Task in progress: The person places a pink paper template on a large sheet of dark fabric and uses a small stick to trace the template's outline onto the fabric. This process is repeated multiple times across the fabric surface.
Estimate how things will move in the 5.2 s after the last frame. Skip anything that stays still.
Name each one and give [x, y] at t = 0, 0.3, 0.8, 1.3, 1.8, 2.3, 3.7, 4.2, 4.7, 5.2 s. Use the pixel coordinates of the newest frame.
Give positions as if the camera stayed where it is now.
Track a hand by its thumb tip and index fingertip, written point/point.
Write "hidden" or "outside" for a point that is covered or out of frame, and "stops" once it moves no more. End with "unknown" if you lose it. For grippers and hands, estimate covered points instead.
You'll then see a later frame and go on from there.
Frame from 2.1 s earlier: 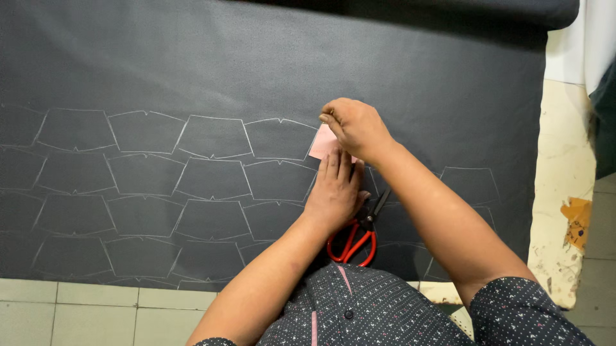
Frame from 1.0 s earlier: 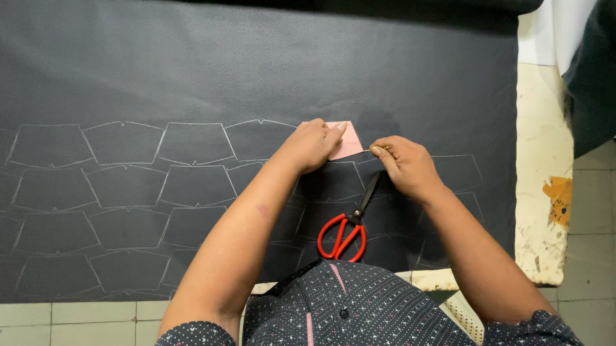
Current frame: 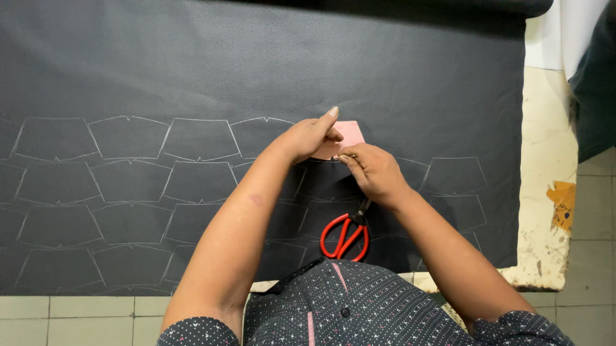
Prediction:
pink paper template: [336, 140] [336, 140] [338, 139] [336, 138] [402, 137] [396, 136] stops
thin yellowish tracing stick: [346, 156] [344, 156] [320, 158] [416, 150] [450, 135] [440, 135] [435, 140] [433, 141] [392, 134] [374, 138]
left hand: [334, 110]/[339, 138] [335, 108]/[340, 137] [332, 108]/[339, 138] [326, 154]/[321, 119] [369, 149]/[372, 135] [368, 138]/[363, 124] [369, 139]/[362, 125] [368, 142]/[371, 140] [409, 189]/[396, 166] [405, 189]/[393, 185]
right hand: [342, 160]/[343, 155] [338, 161]/[341, 155] [317, 161]/[310, 155] [408, 148]/[400, 143] [428, 143]/[441, 124] [420, 142]/[432, 123] [421, 145]/[430, 124] [419, 144]/[430, 124] [391, 136]/[388, 136] [370, 139]/[376, 144]

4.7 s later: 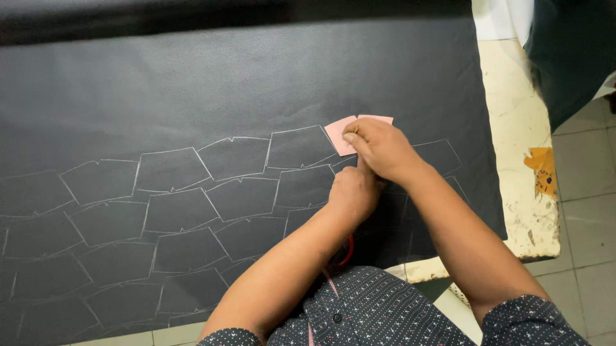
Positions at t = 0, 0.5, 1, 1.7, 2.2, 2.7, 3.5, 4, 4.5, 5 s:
pink paper template: [358, 133] [359, 132] [352, 134] [357, 133] [359, 131] [360, 132] [363, 131] [369, 137] [428, 121] [424, 119]
thin yellowish tracing stick: [350, 134] [335, 140] [341, 113] [371, 107] [402, 111] [404, 129] [360, 155] [417, 146] [484, 114] [467, 112]
left hand: [383, 183]/[366, 162] [379, 183]/[368, 181] [377, 180]/[366, 149] [374, 180]/[363, 154] [371, 175]/[366, 145] [355, 157]/[365, 145] [354, 124]/[360, 136] [352, 142]/[343, 130] [393, 146]/[396, 132] [396, 138]/[394, 132]
right hand: [348, 136]/[347, 136] [331, 141]/[339, 145] [335, 117]/[337, 115] [364, 108]/[364, 108] [394, 111]/[394, 111] [399, 126]/[398, 126] [356, 158]/[352, 153] [415, 145]/[407, 139] [456, 121]/[461, 118] [445, 120]/[452, 116]

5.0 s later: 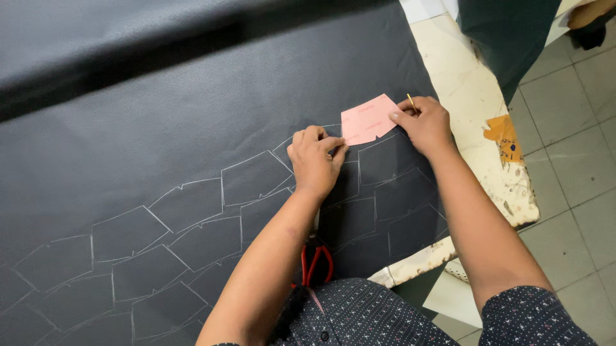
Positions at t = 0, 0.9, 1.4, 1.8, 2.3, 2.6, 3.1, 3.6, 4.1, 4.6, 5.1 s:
thin yellowish tracing stick: [412, 103] [415, 104] [415, 104] [412, 107] [413, 105] [418, 99] [352, 128] [352, 105] [396, 91] [413, 109] [403, 130]
left hand: [346, 148]/[342, 142] [347, 149]/[344, 145] [347, 149]/[344, 145] [345, 147]/[343, 144] [356, 154]/[361, 144] [374, 165]/[368, 141] [373, 165]/[367, 156] [373, 162]/[373, 142] [372, 162]/[371, 139] [365, 162]/[370, 139] [351, 156]/[365, 140]
right hand: [393, 115]/[400, 109] [394, 117]/[400, 114] [393, 117]/[400, 114] [394, 118]/[400, 115] [392, 116]/[402, 110] [424, 74]/[413, 77] [344, 132]/[348, 133] [347, 105]/[347, 105] [390, 89]/[393, 88] [411, 105]/[413, 104] [400, 128]/[402, 126]

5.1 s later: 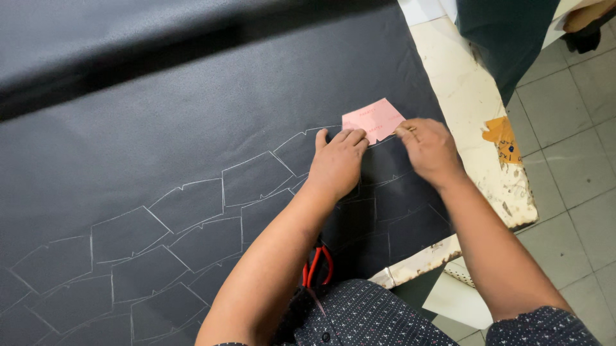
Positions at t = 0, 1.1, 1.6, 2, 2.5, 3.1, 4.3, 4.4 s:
pink paper template: [372, 122] [373, 121] [374, 124] [343, 199] [189, 339] [137, 306] [82, 315] [78, 316]
thin yellowish tracing stick: [403, 131] [367, 145] [377, 173] [380, 184] [290, 236] [168, 307] [103, 317] [97, 322]
left hand: [352, 157]/[365, 141] [336, 146]/[360, 142] [353, 146]/[354, 107] [317, 215]/[323, 207] outside outside outside outside
right hand: [400, 129]/[402, 128] [361, 147]/[362, 143] [371, 182]/[376, 170] [372, 188]/[377, 173] [252, 278]/[249, 268] [145, 312]/[164, 286] [97, 319]/[95, 302] [89, 323]/[91, 304]

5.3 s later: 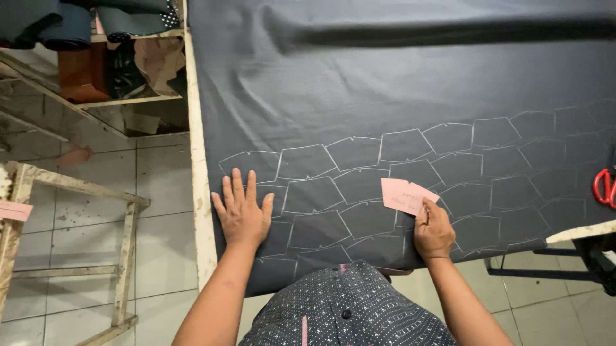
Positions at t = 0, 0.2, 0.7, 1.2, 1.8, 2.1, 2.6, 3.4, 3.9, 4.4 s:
pink paper template: [408, 197] [408, 196] [405, 194] [406, 193] [376, 166] [277, 130] [241, 127] stops
thin yellowish tracing stick: [426, 213] [426, 212] [423, 211] [425, 213] [400, 183] [306, 139] [282, 125] stops
left hand: [271, 196]/[249, 172] [270, 194]/[251, 169] [292, 160]/[286, 135] [294, 161]/[285, 136] [242, 140]/[234, 122] [224, 141]/[220, 129] [217, 140]/[208, 126] [220, 143]/[214, 130] [224, 146]/[211, 122] [225, 149]/[212, 125]
right hand: [422, 207]/[424, 197] [420, 205]/[423, 195] [418, 207]/[423, 194] [421, 207]/[425, 196] [387, 181]/[398, 171] [294, 140]/[298, 127] [265, 132]/[275, 109] [265, 139]/[269, 117] [265, 144]/[270, 117] [265, 145]/[269, 117]

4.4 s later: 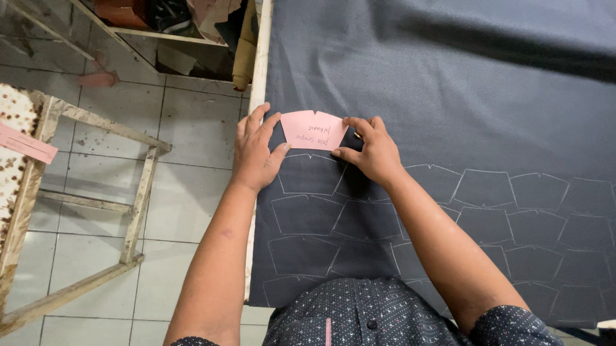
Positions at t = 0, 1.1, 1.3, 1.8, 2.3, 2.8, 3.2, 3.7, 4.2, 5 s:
thin yellowish tracing stick: [357, 136] [300, 116] [288, 131] [277, 105] [309, 102] [326, 105] [357, 117] [349, 142] [339, 150] [401, 136]
left hand: [287, 148]/[278, 117] [333, 163]/[325, 134] [336, 163]/[327, 133] [333, 167]/[323, 136] [328, 159]/[325, 138] [329, 155]/[326, 139] [326, 143]/[327, 139] [323, 111]/[321, 132] [314, 105]/[318, 128] [314, 135]/[310, 121]
right hand: [333, 154]/[346, 122] [295, 118]/[298, 115] [280, 133]/[289, 135] [269, 107]/[274, 105] [302, 105]/[307, 102] [322, 106]/[324, 101] [353, 117]/[357, 115] [348, 144]/[348, 141] [336, 151]/[337, 146] [397, 136]/[385, 136]

